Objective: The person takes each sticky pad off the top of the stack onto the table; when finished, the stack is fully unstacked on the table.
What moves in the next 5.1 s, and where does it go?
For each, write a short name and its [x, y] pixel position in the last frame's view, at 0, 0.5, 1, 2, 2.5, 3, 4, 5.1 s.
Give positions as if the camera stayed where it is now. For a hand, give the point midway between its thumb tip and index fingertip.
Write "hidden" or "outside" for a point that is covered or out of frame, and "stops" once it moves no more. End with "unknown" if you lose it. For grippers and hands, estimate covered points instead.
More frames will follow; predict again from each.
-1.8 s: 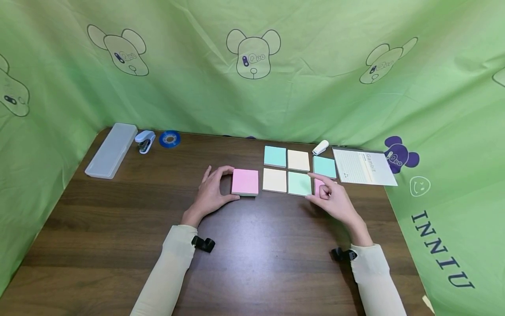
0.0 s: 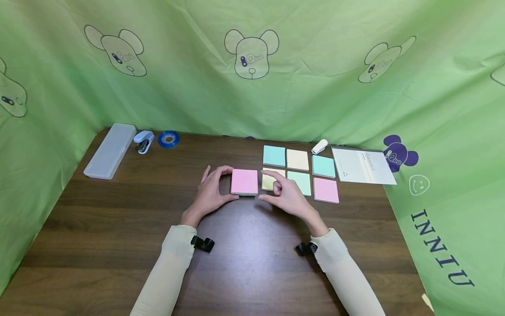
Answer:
pink sticky pad: [245, 181] [245, 181] [245, 181] [247, 182] [248, 183] [250, 184] [255, 186] [270, 197]
right hand: [263, 185] [256, 183] [255, 182] [256, 184] [257, 185] [260, 188] [265, 189] [280, 201]

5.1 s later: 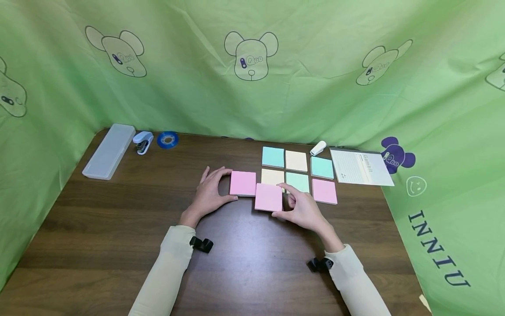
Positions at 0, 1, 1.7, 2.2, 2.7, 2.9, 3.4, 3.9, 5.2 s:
pink sticky pad: [269, 197] [273, 208] stops
right hand: [278, 202] [283, 211] [284, 213] [283, 211] [283, 212] [283, 212] [284, 212] [283, 212] [270, 195]

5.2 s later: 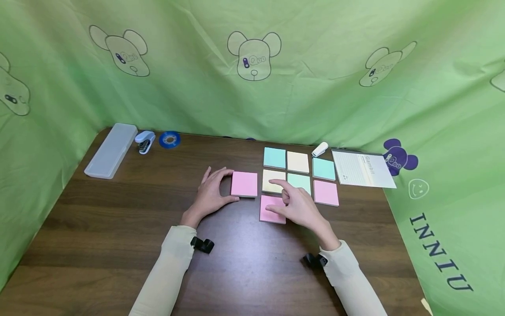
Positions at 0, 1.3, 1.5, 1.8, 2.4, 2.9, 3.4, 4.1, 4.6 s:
pink sticky pad: [245, 183] [245, 183] [245, 183] [245, 183] [245, 183] [250, 181] [258, 182] [272, 189] [281, 196]
right hand: [272, 196] [254, 185] [253, 185] [254, 186] [254, 186] [259, 184] [268, 186] [281, 194] [291, 201]

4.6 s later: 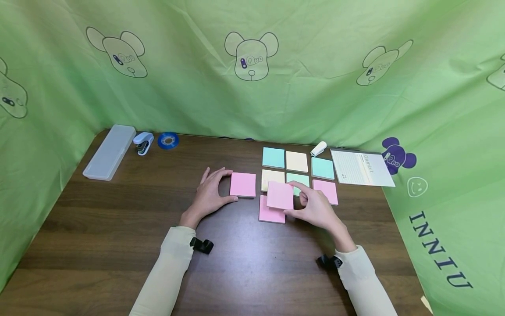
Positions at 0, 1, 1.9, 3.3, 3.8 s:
pink sticky pad: [280, 196] [295, 206] [300, 212] stops
right hand: [290, 200] [305, 211] [311, 216] stops

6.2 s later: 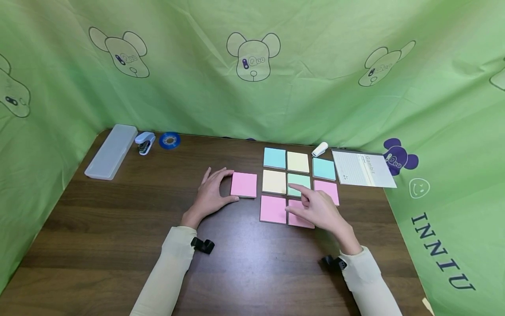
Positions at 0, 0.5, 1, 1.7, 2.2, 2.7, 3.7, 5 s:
pink sticky pad: [244, 184] [244, 184] [244, 184] [244, 184] [244, 184] [244, 184] [250, 177] [250, 159]
right hand: [291, 198] [277, 191] [266, 187] [255, 187] [254, 186] [254, 187] [260, 179] [259, 161]

